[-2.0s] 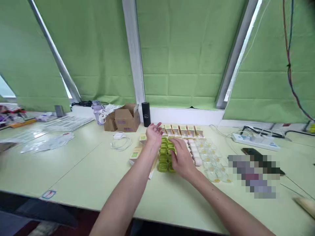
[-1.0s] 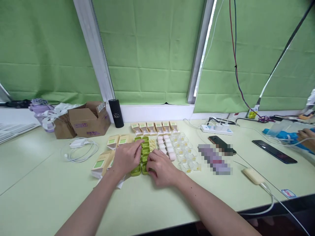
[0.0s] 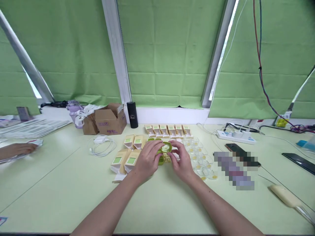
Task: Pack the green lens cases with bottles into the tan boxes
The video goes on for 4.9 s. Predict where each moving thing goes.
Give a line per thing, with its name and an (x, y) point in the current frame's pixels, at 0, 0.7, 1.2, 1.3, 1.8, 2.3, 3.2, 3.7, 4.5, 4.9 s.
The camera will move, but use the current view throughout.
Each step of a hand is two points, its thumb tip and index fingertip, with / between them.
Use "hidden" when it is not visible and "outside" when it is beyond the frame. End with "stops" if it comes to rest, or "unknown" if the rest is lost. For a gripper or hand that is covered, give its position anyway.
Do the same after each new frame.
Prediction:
green lens case: (165, 148) (166, 146) (168, 147) (169, 147) (166, 150) (159, 145) stops
left hand: (160, 152)/(166, 145) (166, 148)/(166, 147) (165, 147)/(166, 147) (163, 149)/(162, 142) (162, 155)/(169, 143) (160, 150)/(159, 138) (163, 151)/(156, 140) stops
right hand: (170, 152)/(170, 145) (169, 154)/(171, 142) (170, 153)/(170, 143) (169, 152)/(171, 143) (168, 155)/(166, 144) (173, 155)/(169, 154) (170, 164)/(168, 161) (171, 155)/(168, 157) (171, 136)/(171, 138) (172, 142)/(173, 141)

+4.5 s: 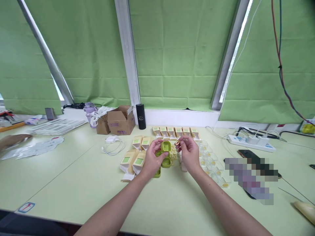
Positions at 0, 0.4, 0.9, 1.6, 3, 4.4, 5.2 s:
green lens case: (166, 147) (167, 147) (167, 147) (168, 149) (169, 152) (173, 149) (171, 151)
small yellow plastic ring: (177, 143) (178, 147) (178, 147) (175, 149) (172, 152) (171, 150) hidden
left hand: (169, 152)/(164, 142) (170, 153)/(164, 142) (171, 153)/(165, 142) (171, 155)/(167, 144) (172, 159)/(171, 147) (167, 150)/(166, 143) (169, 150)/(168, 152)
right hand: (179, 139)/(179, 141) (180, 144)/(181, 144) (179, 146)/(181, 145) (176, 149)/(173, 147) (175, 152)/(171, 153) (177, 154)/(174, 142) (175, 156)/(172, 145)

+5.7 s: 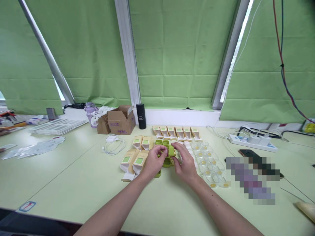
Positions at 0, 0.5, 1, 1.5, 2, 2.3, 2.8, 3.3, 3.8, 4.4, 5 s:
left hand: (170, 150)/(168, 151) (168, 149)/(167, 149) (169, 149)/(167, 151) (168, 148)/(166, 150) (166, 151)/(166, 143) (170, 156)/(171, 143) (169, 156)/(172, 145) (169, 155)/(172, 144) (169, 155)/(172, 143) (167, 152)/(171, 145) (167, 148)/(167, 147)

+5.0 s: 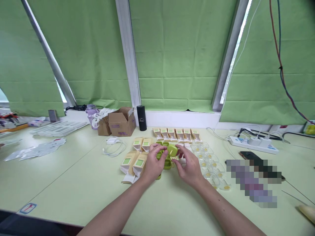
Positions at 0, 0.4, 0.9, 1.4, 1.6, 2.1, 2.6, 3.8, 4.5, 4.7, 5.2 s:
green lens case: (172, 151) (174, 151) (173, 153) (166, 147) (165, 146) (164, 147) (164, 147) (167, 149) (167, 151) (168, 151) (168, 153)
small white bottle: hidden hidden hidden (185, 169) (185, 169) (184, 168) (183, 167) (181, 151) (178, 150) (177, 150) (176, 153)
left hand: (167, 150)/(168, 149) (169, 155)/(170, 146) (168, 158)/(174, 146) (166, 153)/(164, 141) (166, 153)/(163, 141) (167, 153)/(161, 142) (168, 153)/(161, 143) (168, 156)/(166, 144) (167, 157)/(166, 146) (167, 158)/(168, 147) (169, 159)/(170, 148)
right hand: (175, 158)/(175, 146) (177, 157)/(177, 147) (175, 159)/(175, 147) (188, 153)/(186, 155) (185, 163)/(185, 161) (183, 172)/(184, 163) (186, 169)/(184, 166) (178, 153)/(179, 148) (178, 152)/(177, 147) (178, 151)/(177, 147) (176, 153)/(174, 152)

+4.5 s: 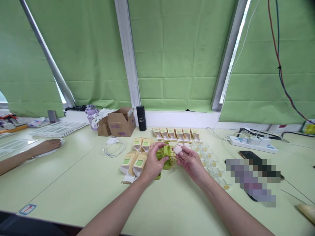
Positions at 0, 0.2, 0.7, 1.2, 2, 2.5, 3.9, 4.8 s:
small white bottle: (178, 149) (177, 150) (176, 153) (176, 153) (174, 153) (175, 152) (173, 155) (173, 154)
left hand: (166, 157)/(166, 146) (167, 158)/(167, 147) (169, 159)/(170, 148) (170, 160)/(171, 148) (172, 160)/(172, 149) (172, 157)/(173, 143) (171, 153)/(173, 147) (174, 154)/(171, 148)
right hand: (178, 152)/(176, 147) (178, 151)/(177, 147) (175, 152)/(173, 152) (176, 153)/(173, 154) (174, 152)/(172, 147) (174, 151)/(175, 149) (174, 158)/(170, 150) (175, 158)/(170, 151)

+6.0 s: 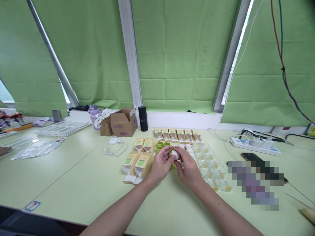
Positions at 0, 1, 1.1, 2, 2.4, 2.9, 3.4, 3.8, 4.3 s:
green lens case: (172, 154) (171, 153) (171, 153) (177, 149) (176, 152) (174, 154) (166, 146) (164, 145) (162, 146)
small white bottle: (175, 155) (174, 154) (175, 154) (180, 145) hidden hidden hidden hidden hidden
clear plastic cover: (215, 185) (215, 185) (215, 185) (215, 185) (215, 185) (215, 185) (215, 185) (215, 185) (176, 176)
left hand: (177, 155)/(174, 148) (177, 154)/(175, 149) (177, 154)/(174, 148) (169, 151)/(168, 144) (169, 157)/(177, 147) (169, 158)/(174, 148) (169, 149)/(165, 141) (166, 147)/(164, 143) (166, 146)/(163, 143)
right hand: (177, 159)/(173, 148) (177, 159)/(174, 148) (177, 159)/(174, 147) (180, 151)/(181, 145) (180, 149)/(179, 149) (180, 149)/(177, 156) (198, 156)/(197, 156) (220, 185)/(216, 187) (186, 182)/(178, 179)

